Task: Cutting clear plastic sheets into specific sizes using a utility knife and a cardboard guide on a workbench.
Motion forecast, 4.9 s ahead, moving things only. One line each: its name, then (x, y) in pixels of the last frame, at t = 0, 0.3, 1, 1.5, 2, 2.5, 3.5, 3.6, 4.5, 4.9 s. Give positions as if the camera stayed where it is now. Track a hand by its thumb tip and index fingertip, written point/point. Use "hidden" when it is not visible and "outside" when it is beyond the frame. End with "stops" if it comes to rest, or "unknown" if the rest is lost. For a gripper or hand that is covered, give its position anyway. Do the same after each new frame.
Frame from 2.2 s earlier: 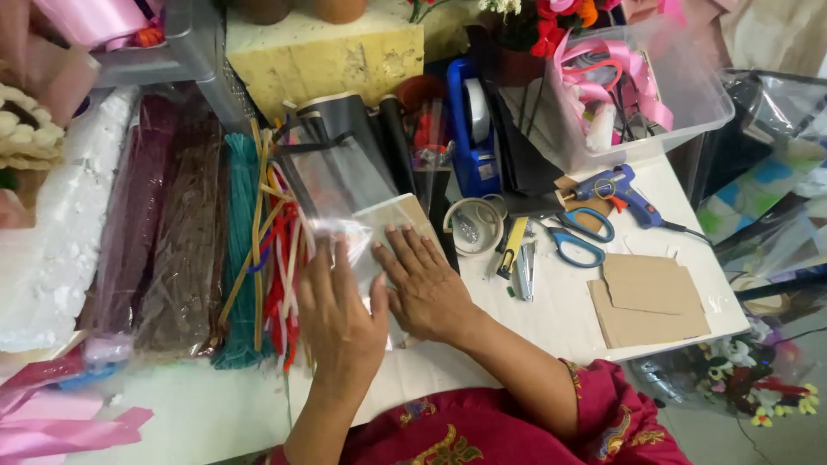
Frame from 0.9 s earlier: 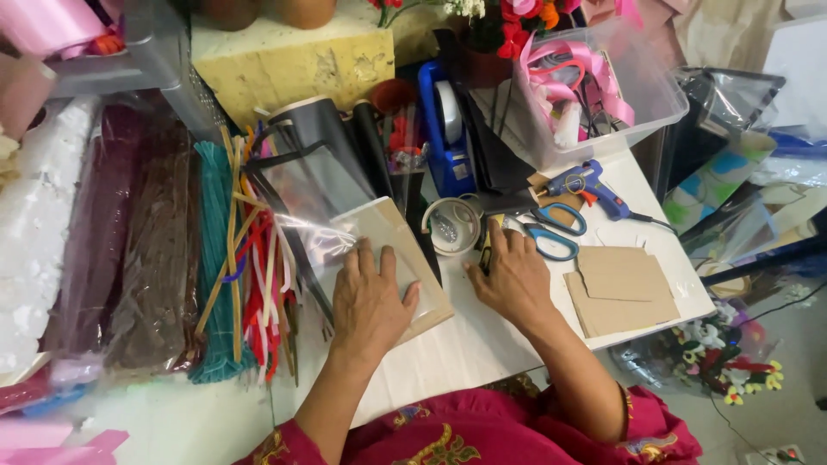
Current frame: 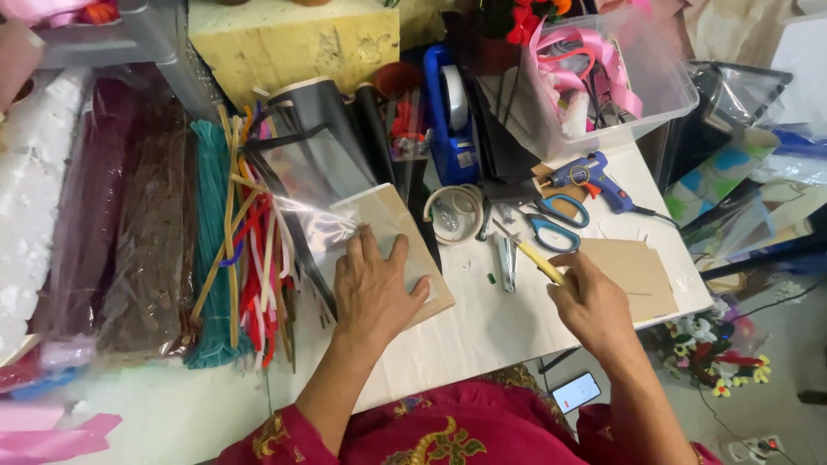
yellow utility knife: (539, 261) (501, 281) (491, 343) (485, 338) (482, 336) (481, 332) (478, 318) (477, 315) (470, 300) (458, 281)
left hand: (428, 280)/(399, 239) (422, 271)/(399, 238) (416, 265)/(400, 235) (421, 266)/(401, 236) (435, 274)/(400, 238) stops
right hand: (556, 293)/(554, 265) (497, 299)/(490, 288) (503, 363)/(507, 351) (499, 363)/(494, 332) (503, 364)/(490, 327) (500, 360)/(486, 326) (499, 346)/(484, 309) (498, 343)/(483, 309) (493, 324)/(478, 291) (479, 301)/(462, 270)

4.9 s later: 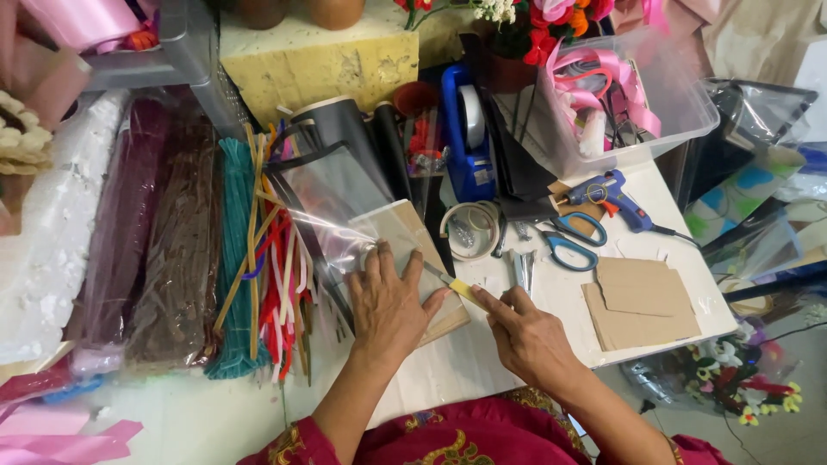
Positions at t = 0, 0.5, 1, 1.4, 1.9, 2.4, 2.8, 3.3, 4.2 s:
yellow utility knife: (472, 296) (461, 274) (478, 275) (453, 224) (409, 212) (411, 206) (426, 273) (438, 286) (500, 317)
clear plastic sheet with black border: (355, 240) (355, 239) (354, 241) (355, 242) (359, 247) (363, 251) (381, 309) (390, 332) (392, 331)
rectangular cardboard guide: (407, 273) (407, 273) (407, 273) (407, 273) (407, 273) (408, 277) (412, 304) (413, 303) (401, 293)
left hand: (447, 290)/(415, 250) (447, 290)/(416, 249) (445, 290)/(413, 251) (446, 292)/(405, 260) (389, 295)/(350, 269) (363, 295)/(363, 296) (376, 356)/(376, 343) (378, 381)/(375, 376) (419, 297)/(415, 260)
right hand: (492, 317)/(476, 285) (483, 291)/(465, 269) (495, 302)/(484, 264) (435, 245)/(420, 234) (406, 240)/(392, 233) (409, 238)/(392, 230) (428, 301)/(408, 290) (438, 319)/(418, 307) (490, 343)/(480, 353)

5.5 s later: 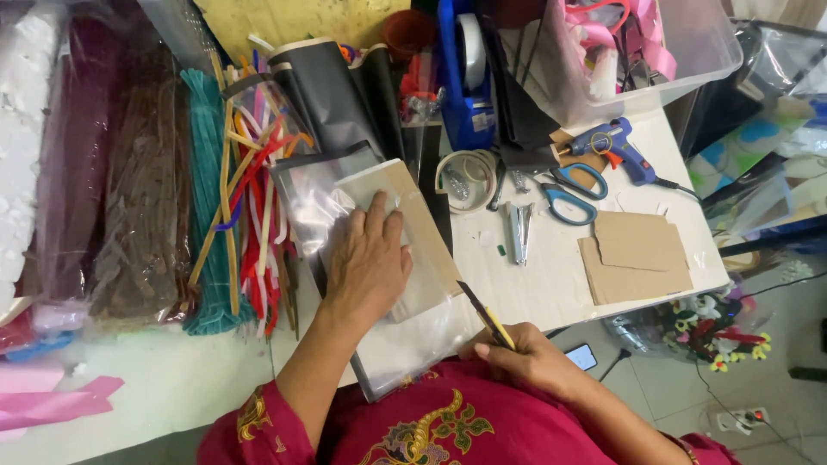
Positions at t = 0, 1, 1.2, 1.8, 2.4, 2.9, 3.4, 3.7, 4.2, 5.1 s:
yellow utility knife: (495, 324) (468, 295) (465, 247) (452, 238) (450, 220) (508, 302) (476, 295) (472, 288) (467, 286) (463, 278)
left hand: (407, 246)/(397, 214) (415, 271)/(399, 236) (439, 256)/(402, 242) (442, 284)/(395, 255) (421, 297)/(400, 257) (392, 253)/(374, 286) (422, 269)/(405, 272) (408, 235)/(402, 240) (409, 243)/(398, 197) (420, 248)/(400, 197)
right hand: (476, 350)/(460, 359) (456, 334)/(434, 333) (461, 274)/(428, 278) (440, 275)/(435, 276) (439, 253)/(427, 258) (515, 314)/(499, 301) (496, 313)/(486, 282) (493, 308)/(483, 277) (488, 307)/(477, 273) (484, 301)/(475, 267)

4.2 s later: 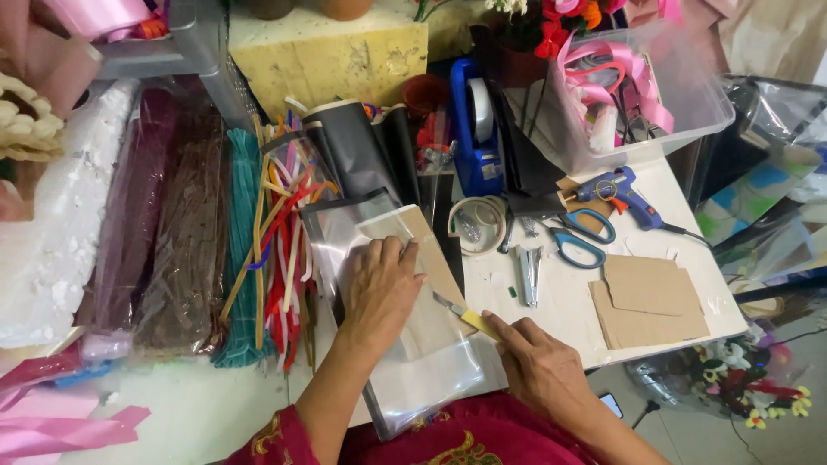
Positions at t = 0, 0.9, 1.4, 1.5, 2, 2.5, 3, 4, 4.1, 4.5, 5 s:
yellow utility knife: (479, 324) (474, 317) (466, 303) (460, 298) (452, 273) (447, 262) (448, 262) (452, 271) (449, 268) (431, 236) (492, 232)
clear plastic sheet with black border: (390, 311) (394, 307) (393, 308) (393, 308) (394, 308) (392, 308) (395, 308) (404, 321) stops
left hand: (423, 281)/(414, 238) (434, 286)/(415, 238) (434, 286)/(415, 239) (433, 286)/(414, 239) (437, 285)/(413, 241) (436, 286)/(414, 240) (436, 286)/(410, 232) (447, 305)/(416, 235) stops
right hand: (500, 346)/(488, 312) (496, 340)/(486, 306) (488, 323)/(477, 292) (484, 317)/(472, 286) (476, 289)/(460, 264) (468, 278)/(454, 254) (469, 279)/(454, 253) (471, 291)/(463, 258) (470, 286)/(461, 252) (455, 255)/(441, 223) (507, 258)/(505, 223)

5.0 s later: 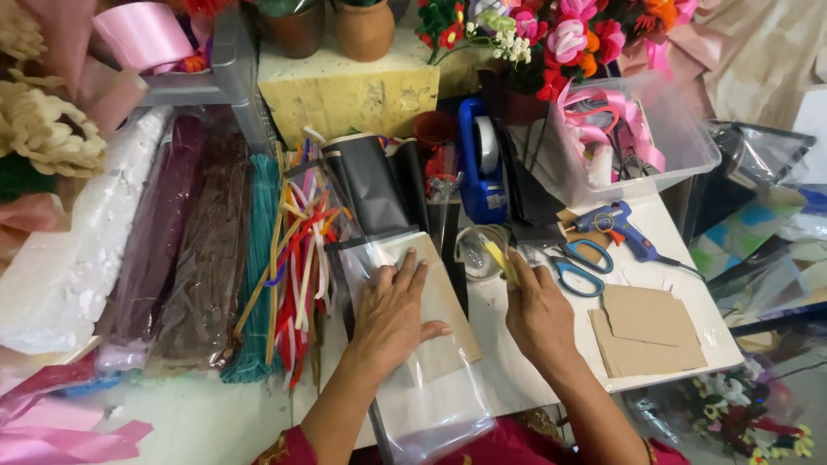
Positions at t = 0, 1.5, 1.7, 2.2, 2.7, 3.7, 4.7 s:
clear plastic sheet with black border: (410, 342) (414, 343) (415, 335) (370, 218) (385, 266) (382, 270) (367, 270)
left hand: (450, 330)/(423, 264) (454, 320)/(430, 279) (450, 309)/(430, 272) (405, 294)/(402, 270) (389, 282)/(392, 302) (368, 298)/(367, 298) (358, 306)/(343, 294)
right hand: (513, 284)/(510, 251) (471, 384)/(459, 397) (475, 379)/(473, 400) (439, 345)/(422, 327) (464, 261)/(460, 238) (437, 289)/(439, 281) (423, 326)/(412, 287)

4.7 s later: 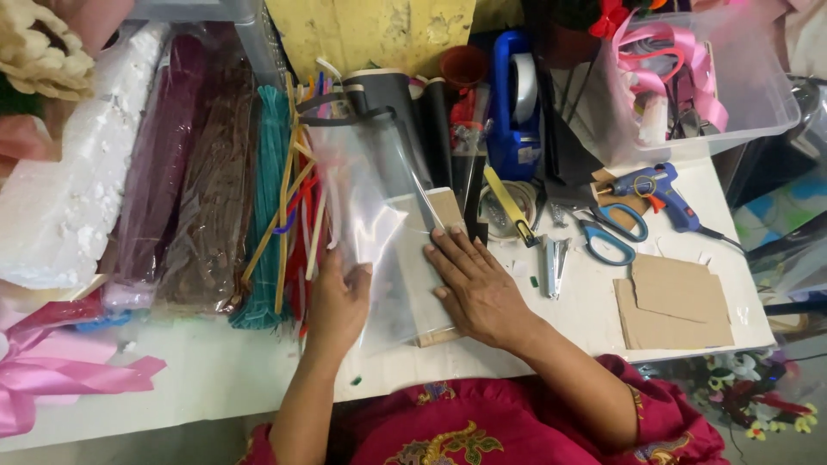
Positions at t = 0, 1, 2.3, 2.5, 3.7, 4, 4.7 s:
yellow utility knife: (509, 205) (507, 194) (515, 371) (509, 375) (507, 350) (505, 345) (486, 308)
left hand: (367, 264)/(352, 250) (414, 269)/(425, 242) (447, 279)/(437, 240) (452, 282)/(437, 241) (464, 295)/(443, 238) stops
right hand: (434, 289)/(425, 247) (506, 218)/(512, 189) (530, 396)/(516, 372) (521, 397)/(510, 376) (528, 378)/(521, 343) (527, 371)/(519, 335) (511, 333)/(502, 298)

